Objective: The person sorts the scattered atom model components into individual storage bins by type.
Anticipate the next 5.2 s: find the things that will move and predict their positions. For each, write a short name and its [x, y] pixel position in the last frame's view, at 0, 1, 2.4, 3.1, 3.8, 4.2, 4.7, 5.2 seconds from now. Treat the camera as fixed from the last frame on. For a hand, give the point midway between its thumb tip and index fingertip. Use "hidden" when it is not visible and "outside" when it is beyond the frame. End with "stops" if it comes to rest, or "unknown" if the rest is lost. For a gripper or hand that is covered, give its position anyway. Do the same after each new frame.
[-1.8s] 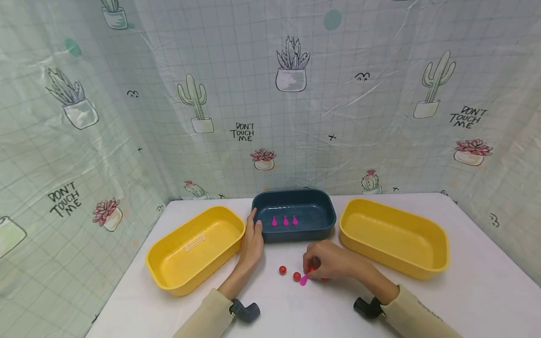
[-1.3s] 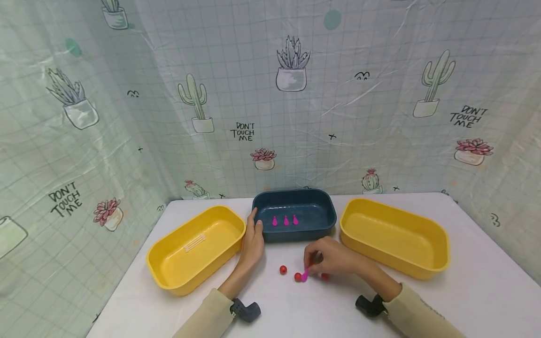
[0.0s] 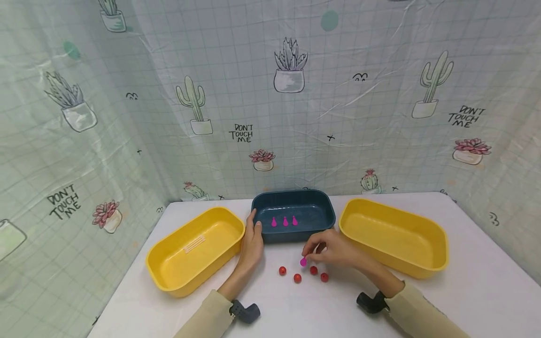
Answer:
pink teardrop-shaped model piece: [303, 262] [307, 239] [305, 212] [304, 214] [304, 219] stops
right hand: [304, 259] [306, 236] [301, 207] [301, 208] [302, 214] stops

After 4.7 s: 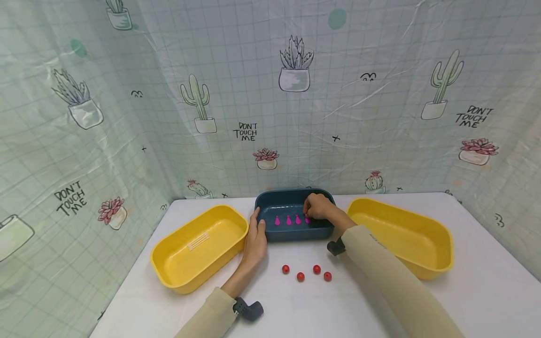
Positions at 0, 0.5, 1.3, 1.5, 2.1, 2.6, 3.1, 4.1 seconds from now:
right hand: [305, 216] [304, 215] [306, 210] [310, 212] [336, 222] [374, 218] [407, 209] [420, 214]

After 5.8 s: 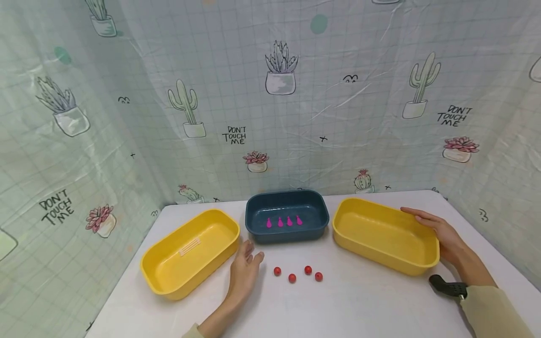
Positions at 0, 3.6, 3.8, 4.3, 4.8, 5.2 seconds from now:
red atom ball: [277, 271] [335, 221] [341, 218] [360, 217] [371, 219] [379, 220]
left hand: [253, 247] [334, 220] [340, 218] [360, 217] [372, 220] [380, 222]

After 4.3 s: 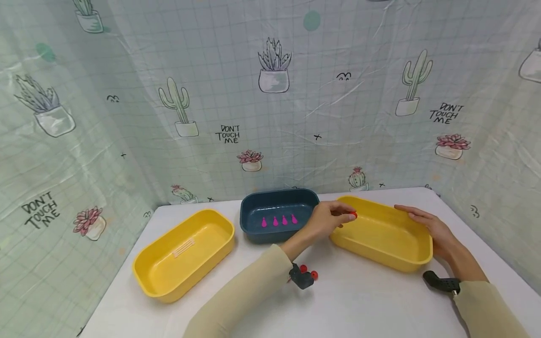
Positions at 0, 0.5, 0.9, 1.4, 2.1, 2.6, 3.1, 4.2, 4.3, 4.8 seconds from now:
red atom ball: [354, 215] [366, 217] [374, 218] [375, 220] [379, 233] [382, 237] [384, 238] [404, 238] stops
left hand: [355, 215] [367, 218] [374, 220] [375, 223] [379, 234] [383, 238] [383, 238] [378, 228] [376, 228] [350, 219]

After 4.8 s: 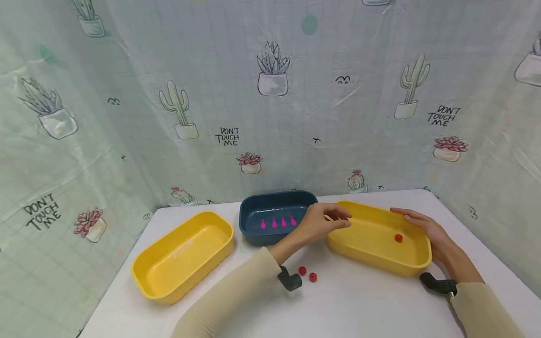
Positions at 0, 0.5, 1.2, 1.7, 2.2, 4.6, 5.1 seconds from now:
red atom ball: hidden [286, 280] [286, 280] [286, 280] [286, 281] [288, 259] [302, 241]
left hand: [348, 220] [308, 226] [288, 259] [286, 271] [287, 280] [287, 259] [302, 241]

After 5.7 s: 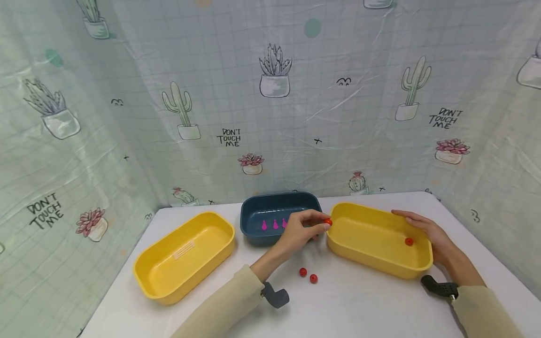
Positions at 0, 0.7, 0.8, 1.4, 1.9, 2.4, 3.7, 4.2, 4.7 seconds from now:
red atom ball: [328, 223] [355, 214] [360, 215] [369, 223] [370, 226] [369, 231] [391, 233] stops
left hand: [328, 223] [355, 215] [360, 216] [370, 226] [370, 230] [370, 233] [374, 231] [368, 224] [359, 222]

